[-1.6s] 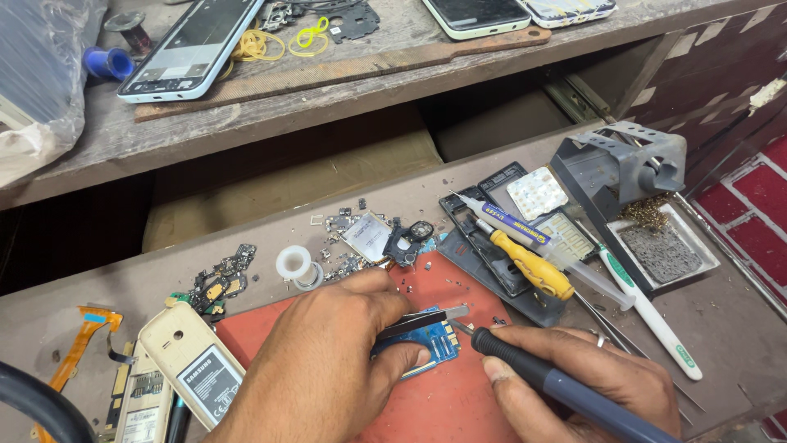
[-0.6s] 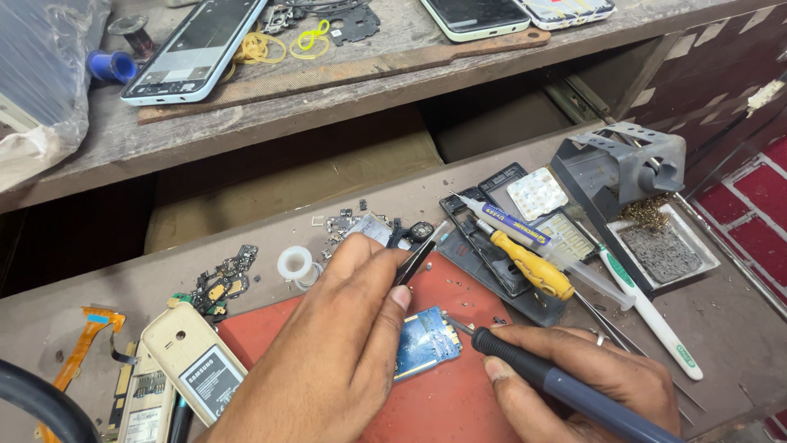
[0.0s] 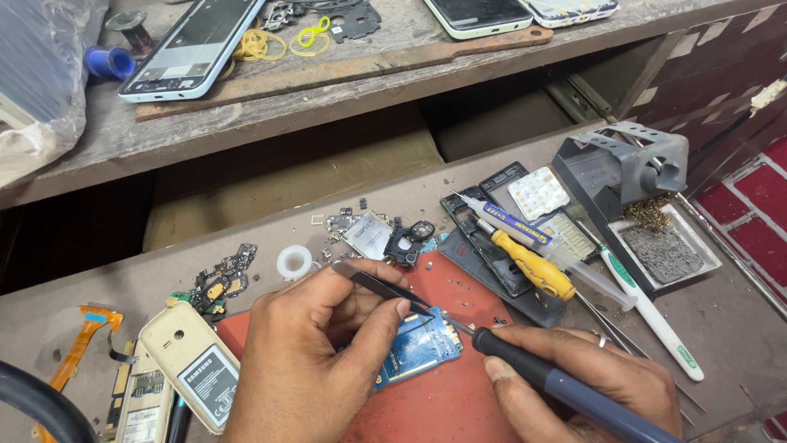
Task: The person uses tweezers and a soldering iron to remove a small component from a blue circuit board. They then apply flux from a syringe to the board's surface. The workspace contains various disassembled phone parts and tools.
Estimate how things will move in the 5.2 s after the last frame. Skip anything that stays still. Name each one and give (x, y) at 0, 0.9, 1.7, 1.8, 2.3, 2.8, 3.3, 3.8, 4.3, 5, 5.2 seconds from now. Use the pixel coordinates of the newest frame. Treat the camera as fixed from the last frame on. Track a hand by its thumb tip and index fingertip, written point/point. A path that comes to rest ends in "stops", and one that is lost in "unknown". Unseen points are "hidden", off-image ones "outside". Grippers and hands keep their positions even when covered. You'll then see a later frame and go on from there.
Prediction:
left hand: (395, 308)/(398, 290) (402, 318)/(405, 305) (403, 324)/(404, 307) stops

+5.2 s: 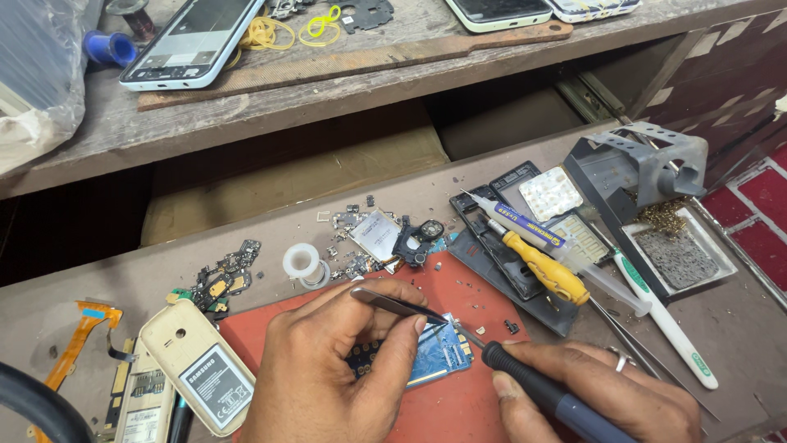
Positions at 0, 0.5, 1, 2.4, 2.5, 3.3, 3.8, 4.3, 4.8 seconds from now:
blue-handled soldering iron: (572, 407) (572, 409) (573, 408) (634, 413) (632, 412) (654, 420) (696, 425) (639, 402) (559, 390)
black tweezers: (395, 305) (394, 305) (394, 304) (429, 350) (433, 350) (452, 337) (390, 276) (391, 295) (401, 318)
blue circuit board: (425, 354) (425, 354) (425, 354) (429, 369) (431, 366) (448, 334) (424, 334) (420, 355) (445, 363)
left hand: (412, 328)/(413, 311) (410, 329)/(412, 311) (412, 328)/(413, 311) (429, 402)/(426, 343) (435, 408)/(427, 347) (422, 375)/(424, 348) (403, 306)/(397, 282) (408, 311)/(406, 284) (422, 327)/(420, 324)
right hand: (508, 381)/(516, 345) (508, 383)/(517, 346) (511, 381)/(518, 342) (546, 371)/(550, 337) (547, 376)/(550, 341) (571, 369)/(578, 338) (609, 363)/(612, 329) (564, 357)/(566, 310) (467, 361)/(495, 308)

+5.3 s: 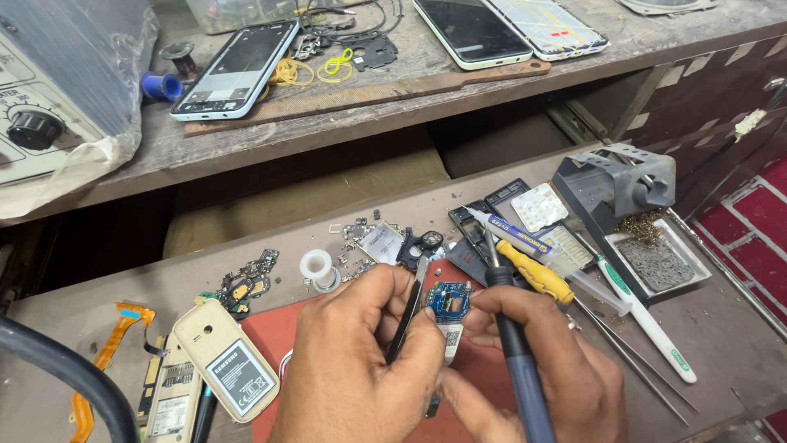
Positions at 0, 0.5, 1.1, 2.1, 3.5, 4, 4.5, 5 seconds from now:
blue-handled soldering iron: (524, 373) (525, 380) (578, 357) (534, 359) (635, 345) (592, 394) (575, 414) (634, 376)
black tweezers: (406, 314) (407, 311) (365, 315) (394, 339) (365, 324) (384, 318) (420, 303) (436, 203)
blue circuit board: (448, 332) (452, 331) (441, 320) (449, 326) (432, 312) (434, 313) (472, 295) (472, 295)
metal shield cover with blue pad: hidden hidden hidden hidden (501, 285) (472, 317) (481, 326) (459, 230)
left hand: (425, 318)/(430, 312) (427, 314)/(430, 311) (403, 327)/(393, 279) (418, 347)/(401, 341) (389, 325)/(379, 306) (397, 324)/(390, 293) (458, 313)/(457, 309) (452, 210)/(434, 193)
right hand: (442, 374)/(484, 302) (450, 364)/(490, 316) (500, 326)/(523, 285) (456, 327)/(500, 286) (540, 305)/(584, 263) (511, 328)/(543, 313) (504, 339)/(536, 344) (543, 317)/(598, 288)

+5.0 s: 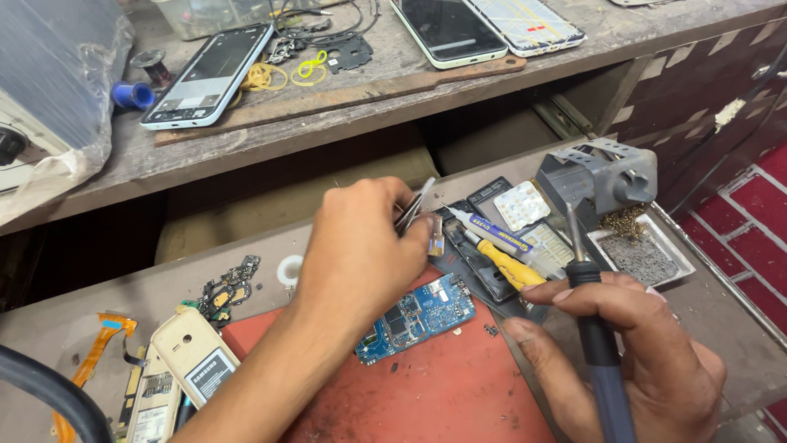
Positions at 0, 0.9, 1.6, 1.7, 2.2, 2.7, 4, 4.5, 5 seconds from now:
blue-handled soldering iron: (606, 381) (598, 367) (589, 373) (590, 373) (590, 372) (588, 374) (535, 407) (510, 416) (536, 397)
black tweezers: (412, 209) (384, 324) (374, 280) (369, 248) (392, 273) (410, 317) (354, 334) (371, 357) (354, 324)
blue circuit board: (413, 319) (425, 316) (414, 321) (414, 321) (414, 321) (434, 322) (414, 368) (418, 372) (426, 384)
left hand: (428, 216)/(411, 198) (395, 339)/(389, 305) (354, 306)/(367, 282) (339, 269)/(357, 244) (390, 293)/(385, 271) (417, 359)/(402, 312) (362, 354)/(362, 294) (393, 387)/(383, 297) (374, 341)/(374, 289)
right hand: (517, 323)/(569, 292) (533, 310)/(549, 293) (522, 320)/(539, 298) (521, 322)/(539, 296) (521, 323)/(535, 298) (519, 324)/(535, 299) (461, 391)/(477, 350) (459, 415)/(462, 364) (473, 368)/(470, 326)

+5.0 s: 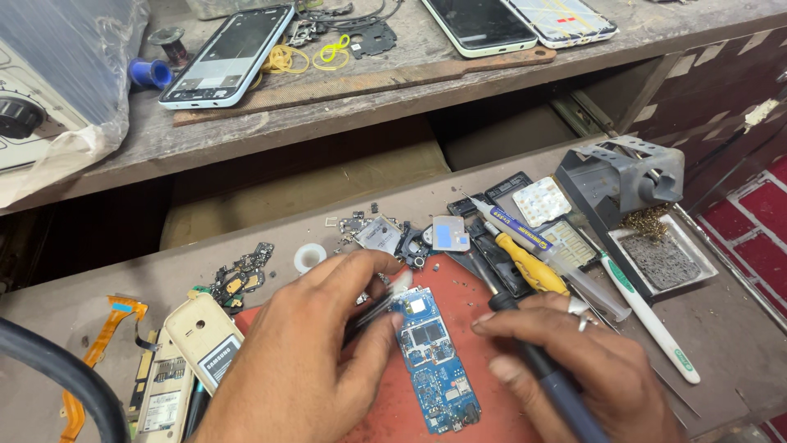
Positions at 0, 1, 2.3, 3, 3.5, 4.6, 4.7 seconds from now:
blue-handled soldering iron: (559, 391) (652, 319) outside outside outside outside (783, 276)
black tweezers: (373, 311) (411, 216) (677, 147) (674, 151) (664, 156) stops
left hand: (393, 329)/(393, 276) (418, 243)/(432, 218) (646, 164)/(665, 139) (636, 165)/(658, 142) (630, 170)/(651, 150) (628, 174)/(648, 149) (627, 172)/(644, 151)
right hand: (493, 360)/(492, 317) (581, 317)/(564, 285) (733, 229)/(749, 212) (709, 225)/(716, 207) (705, 244)/(698, 225) (716, 234)/(706, 216) (697, 237)/(700, 216)

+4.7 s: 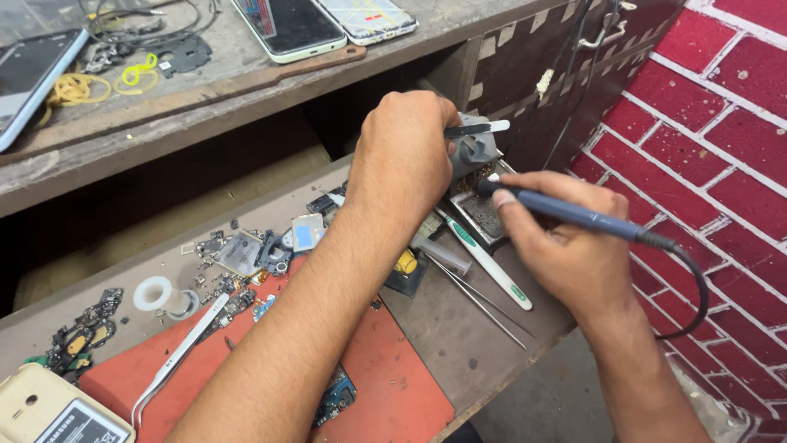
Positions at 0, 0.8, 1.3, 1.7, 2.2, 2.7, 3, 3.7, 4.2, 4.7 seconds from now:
blue-handled soldering iron: (566, 212) (570, 199) (584, 195) (586, 188) (612, 190) (671, 155) (586, 116) (528, 165) (492, 169) (492, 169)
black tweezers: (469, 129) (470, 126) (471, 129) (470, 129) (469, 130) (426, 93) (374, 110) (348, 136) (347, 215) (313, 287)
left hand: (448, 147)/(457, 126) (448, 145)/(458, 127) (446, 146)/(458, 128) (448, 146)/(458, 127) (447, 146)/(458, 126) (430, 116)/(427, 87) (377, 133)/(376, 96) (345, 157)/(353, 128) (305, 255)/(319, 208) (238, 351)/(248, 328)
right hand: (504, 193)/(505, 174) (506, 187)/(503, 177) (513, 187)/(508, 176) (522, 177)/(513, 166) (542, 180)/(535, 169) (629, 129)/(625, 151) (528, 112)/(537, 122) (474, 186)/(506, 142) (373, 251)/(361, 212) (317, 292)/(325, 285)

